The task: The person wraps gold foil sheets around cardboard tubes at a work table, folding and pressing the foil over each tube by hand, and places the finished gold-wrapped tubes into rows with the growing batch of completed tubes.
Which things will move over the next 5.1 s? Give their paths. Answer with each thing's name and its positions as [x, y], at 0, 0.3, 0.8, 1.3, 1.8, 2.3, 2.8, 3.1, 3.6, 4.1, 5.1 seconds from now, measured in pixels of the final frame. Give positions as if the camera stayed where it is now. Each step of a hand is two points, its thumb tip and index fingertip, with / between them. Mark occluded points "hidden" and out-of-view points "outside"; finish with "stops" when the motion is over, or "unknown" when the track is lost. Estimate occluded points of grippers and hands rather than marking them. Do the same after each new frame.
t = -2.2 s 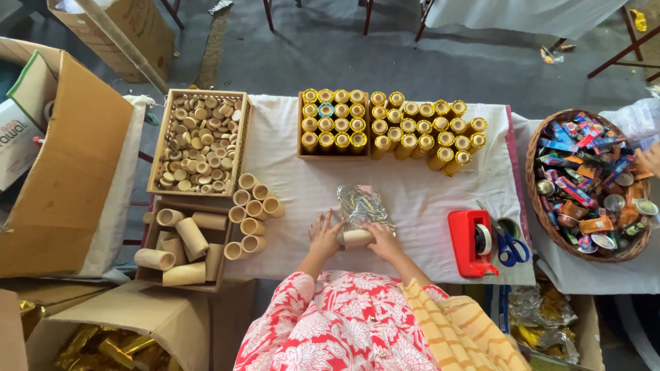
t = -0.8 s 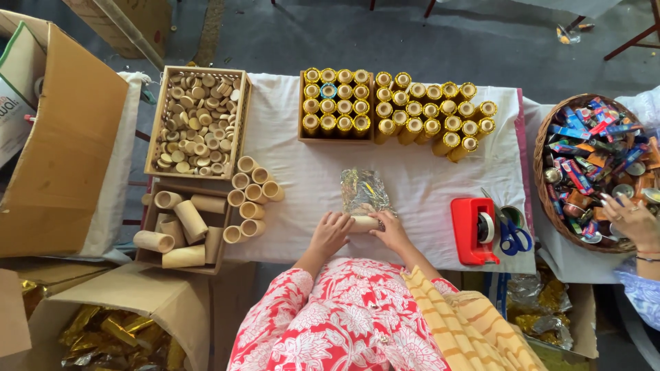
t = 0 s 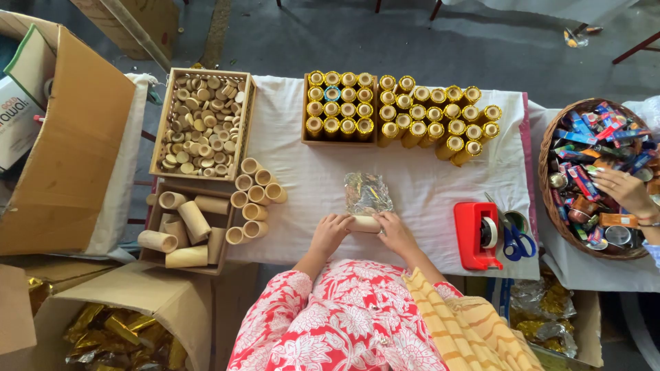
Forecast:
gold foil sheet: [367, 197] [364, 200] [363, 201] [362, 202] [361, 201] [362, 204] [359, 207] [360, 207] [361, 209] [362, 210] [353, 208]
left hand: [349, 233]/[353, 218] [349, 233]/[351, 218] [347, 231]/[350, 216] [342, 224]/[348, 217] [351, 235]/[347, 217] [349, 236]/[347, 220] [347, 233]/[346, 220] [346, 229]/[345, 220] [346, 228]/[345, 219] [346, 227]/[345, 219] [332, 213]/[334, 210]
right hand: [377, 237]/[373, 215] [376, 234]/[374, 217] [375, 233]/[373, 217] [375, 233]/[371, 217] [375, 233]/[371, 216] [374, 232]/[370, 216] [373, 232]/[369, 219] [374, 227]/[370, 216] [390, 215]/[388, 215] [403, 210]/[403, 211] [361, 226]/[357, 217]

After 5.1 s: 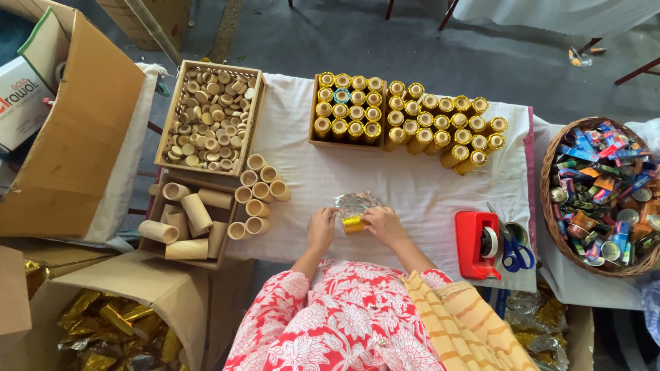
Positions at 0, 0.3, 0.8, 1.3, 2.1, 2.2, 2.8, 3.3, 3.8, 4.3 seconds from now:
gold foil sheet: [357, 210] [357, 209] [355, 222] stops
left hand: [336, 214]/[338, 211] [349, 231]/[345, 217] [346, 238]/[344, 223] [346, 232]/[343, 223] [347, 229]/[338, 211] [349, 238]/[343, 219] [346, 241]/[334, 219] [346, 239]/[345, 222] [334, 228]/[337, 211] [334, 230]/[337, 215]
right hand: [364, 229]/[361, 219] [364, 228]/[362, 218] [362, 234]/[360, 224] [362, 240]/[360, 222] [362, 238]/[360, 221] [362, 240]/[361, 222] [363, 242]/[358, 223] [362, 237]/[360, 219] stops

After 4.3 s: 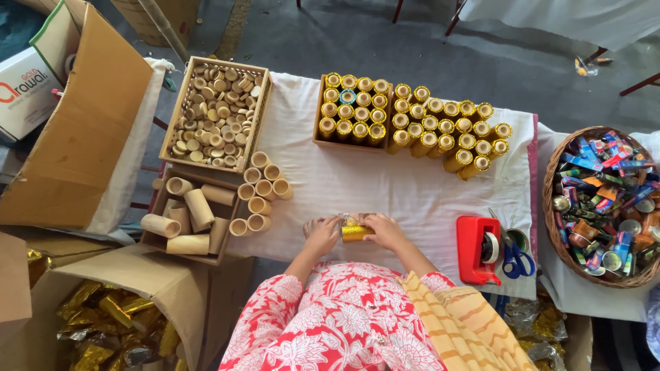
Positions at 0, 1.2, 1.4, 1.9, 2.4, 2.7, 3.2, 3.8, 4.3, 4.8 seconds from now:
cardboard tube: [357, 233] [357, 220] [357, 221] [356, 240] [359, 238] [356, 232] [355, 223] [356, 216] stops
gold foil sheet: [356, 229] [357, 220] [357, 221] [356, 240] [359, 238] [356, 232] [355, 223] [356, 216] stops
left hand: [336, 232]/[340, 218] [352, 234]/[350, 211] [351, 235]/[351, 214] [347, 252]/[348, 235] [344, 245]/[353, 235] [345, 236]/[351, 225] [337, 222]/[340, 208] [340, 224]/[344, 208] [339, 232]/[353, 216] [348, 241]/[352, 223]
right hand: [364, 240]/[360, 224] [366, 229]/[363, 212] [365, 229]/[364, 214] [364, 248]/[363, 233] [365, 243]/[361, 224] [363, 240]/[364, 230] [368, 241]/[367, 215] [364, 232]/[368, 211] [367, 230]/[368, 211] [370, 230]/[373, 213]

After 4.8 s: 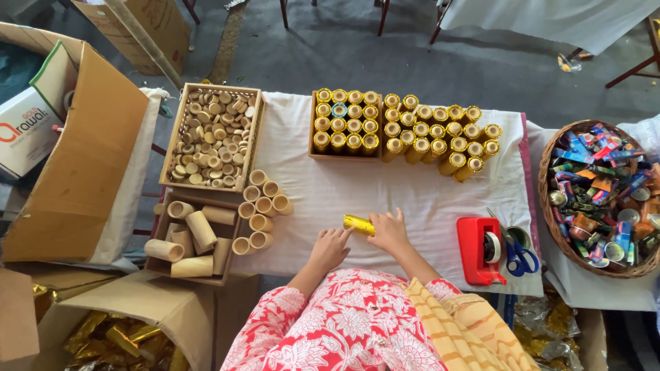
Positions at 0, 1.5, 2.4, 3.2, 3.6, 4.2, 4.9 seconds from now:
left hand: [349, 250]/[351, 231] [362, 231]/[365, 219] [364, 228]/[365, 223] [369, 233]/[368, 228] [367, 228]/[362, 217] [365, 231]/[357, 224] [362, 236]/[356, 229]

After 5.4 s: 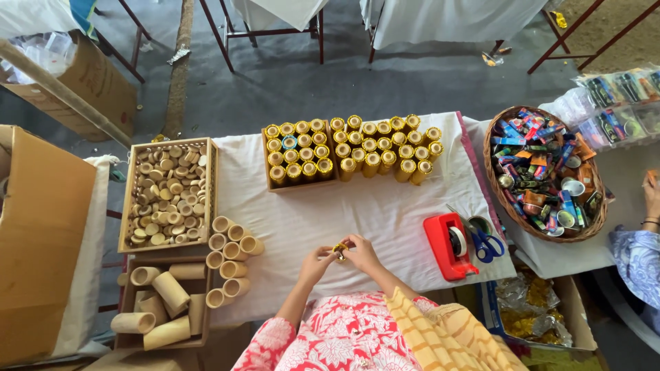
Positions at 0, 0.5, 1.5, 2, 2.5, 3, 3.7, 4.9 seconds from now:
round cardboard cap: hidden hidden hidden hidden [192, 206] [334, 245] [343, 251] [342, 251]
left hand: [336, 253]/[331, 247] [229, 262]/[208, 254] [192, 221]/[170, 217] [185, 212]/[179, 203] [205, 203]/[195, 202] [339, 254]/[333, 236] stops

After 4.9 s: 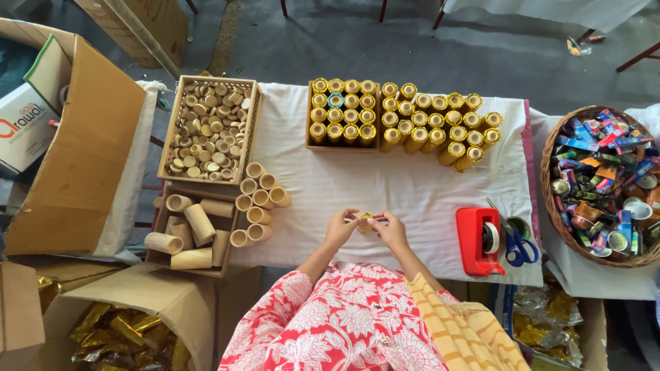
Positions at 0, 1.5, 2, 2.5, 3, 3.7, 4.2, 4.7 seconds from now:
cardboard tube: [364, 223] [366, 226] [377, 213] [432, 172] [440, 156] stops
gold foil sheet: [364, 223] [366, 226] [377, 213] [432, 172] [440, 156] stops
round cardboard cap: [364, 222] [365, 223] [380, 211] [435, 169] [443, 153] stops
left hand: [361, 219]/[358, 210] [333, 238]/[328, 232] [330, 247]/[327, 240] [332, 248]/[328, 242] [330, 245]/[326, 241] [331, 243]/[327, 239] [329, 240]/[326, 235] [312, 240]/[309, 234]
right hand: [369, 219]/[373, 218] [358, 239]/[371, 216] [367, 220]/[383, 205] [417, 178]/[436, 170] [421, 167]/[447, 164] [411, 174]/[428, 172] [373, 260]/[365, 227] [369, 268]/[366, 227]

